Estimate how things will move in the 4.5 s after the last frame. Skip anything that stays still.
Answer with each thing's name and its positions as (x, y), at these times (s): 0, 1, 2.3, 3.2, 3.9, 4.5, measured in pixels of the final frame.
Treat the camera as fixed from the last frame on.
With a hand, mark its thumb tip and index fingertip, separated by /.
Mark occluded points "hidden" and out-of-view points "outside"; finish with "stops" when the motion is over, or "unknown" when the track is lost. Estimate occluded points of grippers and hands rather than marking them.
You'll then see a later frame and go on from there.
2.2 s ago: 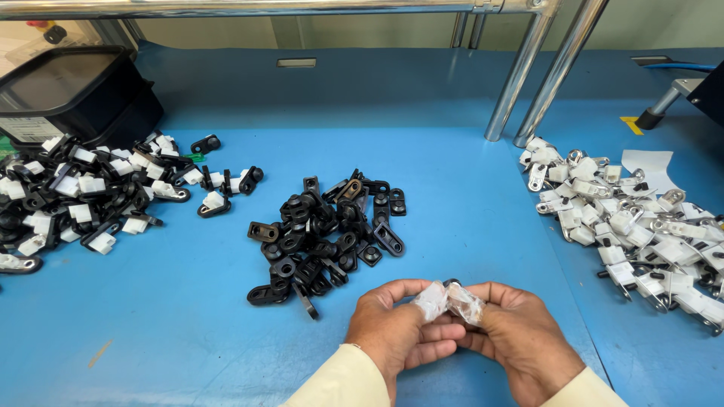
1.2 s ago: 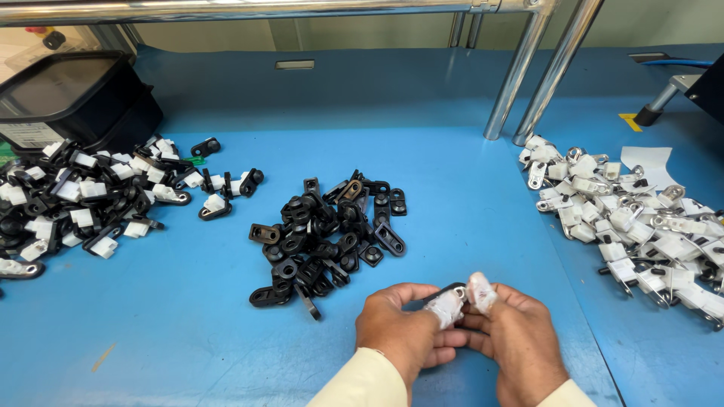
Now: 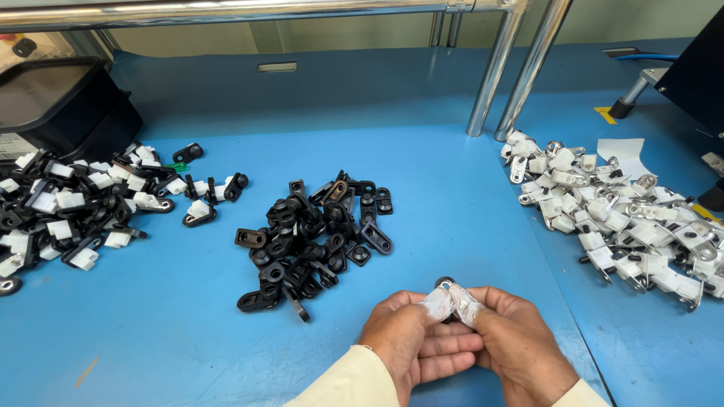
black cover with white connector assembly: (445, 296) (445, 303) (412, 284) hidden hidden outside
black oblong rubber cover: (251, 239) (251, 239) (251, 239) (251, 239) (249, 236) (376, 290)
left hand: (422, 314)/(442, 307) (422, 316)/(442, 309) (414, 283)/(423, 285) (109, 216)/(118, 203) (258, 253)/(248, 227) (375, 297)/(376, 265)
right hand: (465, 295)/(452, 304) (472, 302)/(455, 293) (459, 286)/(454, 278) (454, 302)/(451, 294) (449, 306)/(445, 297) (552, 153)/(558, 130)

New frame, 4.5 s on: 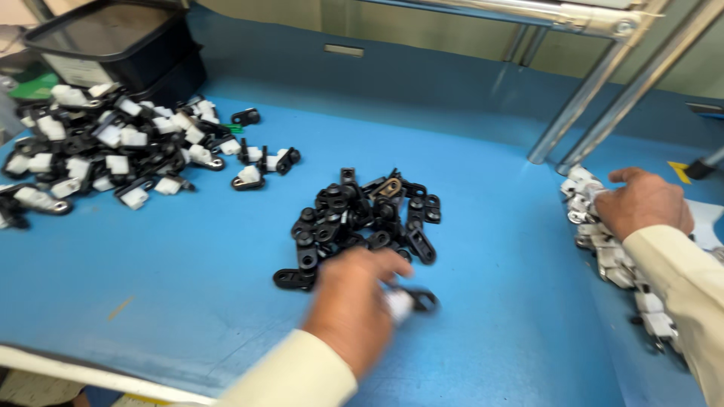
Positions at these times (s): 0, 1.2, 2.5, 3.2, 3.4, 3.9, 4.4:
black oblong rubber cover: (414, 300) (457, 340) (480, 326) (467, 313) (464, 312) stops
white connector with metal tab: hidden (528, 265) (489, 318) (471, 322) (469, 317) (463, 309) (465, 306)
left hand: (398, 303)/(407, 271) (441, 333)/(439, 317) (460, 317)/(454, 316) (453, 317)/(451, 307) (451, 318)/(447, 311) (450, 332)/(451, 303) (450, 326)/(450, 295)
right hand: (605, 198)/(617, 176) (542, 275)/(522, 251) (496, 338)/(498, 305) (482, 344)/(472, 301) (471, 334)/(471, 297) (475, 320)/(470, 296) (481, 315)/(467, 295)

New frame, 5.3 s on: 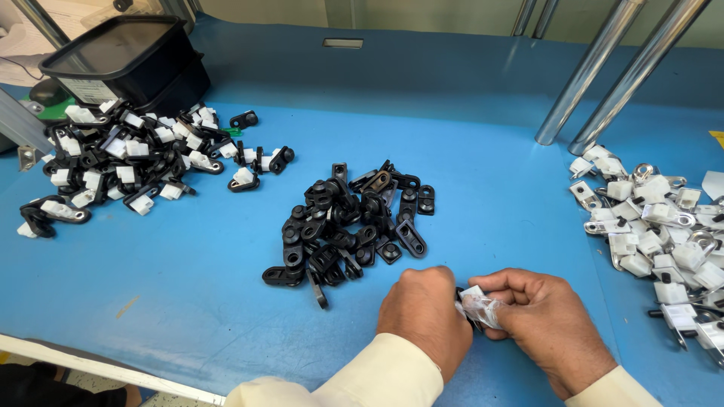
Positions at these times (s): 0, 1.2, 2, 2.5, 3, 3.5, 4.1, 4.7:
black oblong rubber cover: (463, 308) (460, 299) (449, 293) (468, 312) (451, 306) (453, 300) (448, 297) (449, 296)
white connector with metal tab: (472, 301) (470, 297) (461, 292) (471, 305) (453, 302) (461, 298) (454, 295) (453, 291)
left hand: (450, 318)/(444, 309) (451, 324)/(448, 310) (451, 318)/(448, 275) (460, 330)/(470, 287) (445, 322)/(456, 288) (438, 327)/(454, 281) (439, 323)/(445, 282) (442, 320)/(442, 281)
right hand: (485, 304)/(471, 289) (481, 293)/(469, 296) (476, 288)/(469, 280) (489, 299)/(480, 312) (497, 340)/(477, 304) (481, 316)/(468, 317) (475, 315)/(463, 313) (480, 314)/(469, 309)

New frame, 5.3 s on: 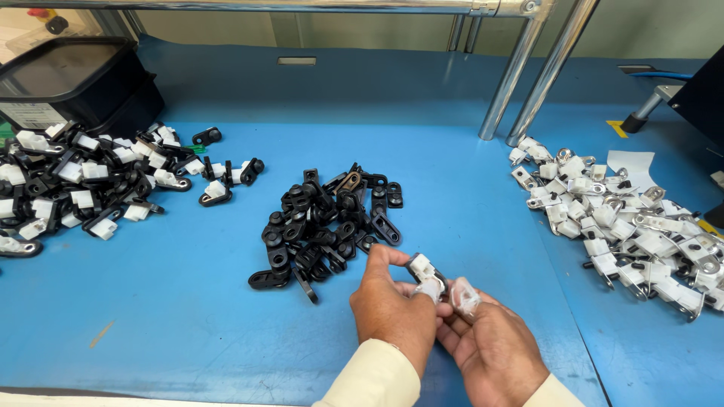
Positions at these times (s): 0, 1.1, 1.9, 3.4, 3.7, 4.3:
black oblong rubber cover: (428, 278) (440, 281) (437, 282) (368, 241) (185, 179) (181, 203)
white connector with metal tab: (423, 270) (441, 290) (434, 283) (372, 237) (190, 186) (182, 209)
left hand: (433, 284)/(412, 264) (436, 294)/(434, 276) (432, 281)/(434, 286) (357, 269)/(359, 236) (182, 208)/(186, 179) (340, 229)/(341, 214)
right hand: (461, 284)/(444, 289) (468, 282)/(456, 288) (474, 289)/(452, 292) (435, 267)/(425, 261) (421, 296)/(415, 288) (404, 250)/(411, 228)

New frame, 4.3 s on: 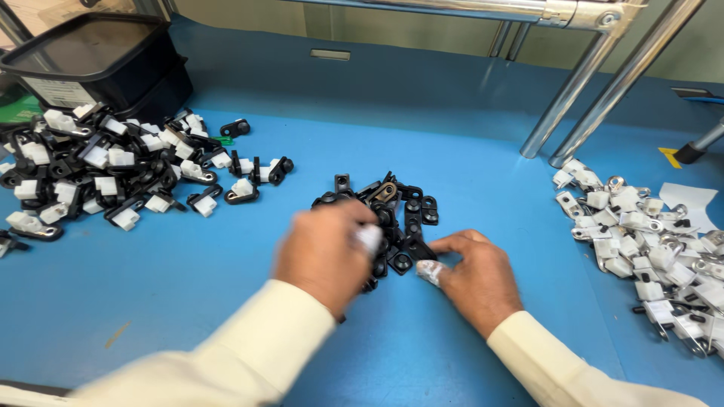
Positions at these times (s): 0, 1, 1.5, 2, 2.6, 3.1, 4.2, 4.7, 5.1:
black oblong rubber cover: (421, 250) (473, 354) (486, 363) (483, 367) (509, 348) (510, 349) (493, 335) (497, 339) (499, 342)
white connector with metal tab: (569, 205) (564, 194) (535, 251) (526, 291) (521, 317) (509, 327) (504, 332) stops
left hand: (365, 239)/(367, 223) (458, 340)/(454, 334) (466, 354)/(461, 341) (451, 352)/(452, 348) (472, 329)/(466, 334) (473, 325)/(464, 327) (470, 354)/(472, 321) (471, 348)/(464, 340) (471, 338)/(457, 332)
right hand: (426, 265)/(435, 241) (568, 197)/(570, 179) (547, 254)/(530, 240) (526, 298)/(522, 266) (524, 331)/(517, 295) (500, 333)/(509, 306) (508, 337)/(492, 313) (494, 332)/(488, 313) (489, 330)/(486, 314)

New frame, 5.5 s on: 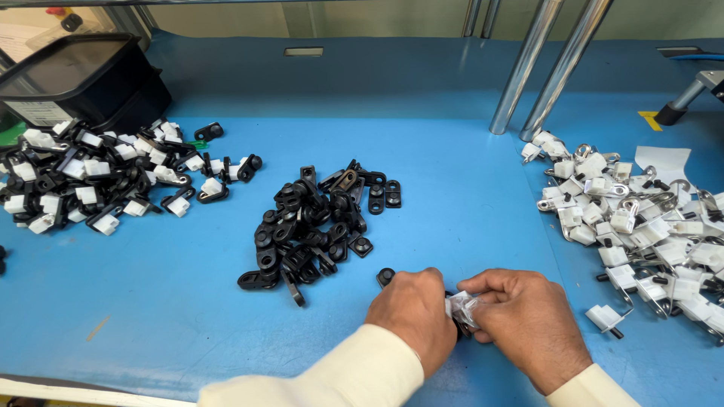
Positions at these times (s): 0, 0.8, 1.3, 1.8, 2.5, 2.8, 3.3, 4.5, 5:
black oblong rubber cover: (455, 317) (451, 318) (453, 320) (437, 298) (446, 309) (439, 307) (444, 313) (439, 291) (436, 303)
white connector with metal tab: (460, 305) (461, 306) (458, 302) (450, 295) (449, 300) (444, 301) (445, 312) (443, 287) (444, 299)
left hand: (439, 316)/(432, 304) (434, 303)/(425, 309) (432, 329)/(428, 313) (445, 318)/(437, 286) (451, 330)/(450, 288) (433, 322)/(438, 288) (438, 331)/(447, 296) (434, 311)/(427, 275) (439, 332)/(433, 268)
right hand: (473, 304)/(463, 291) (471, 303)/(461, 290) (470, 293)/(457, 288) (466, 303)/(459, 283) (463, 302)/(467, 319) (468, 307)/(454, 310) (473, 333)/(465, 314) (477, 317)/(464, 308) (478, 315)/(461, 316)

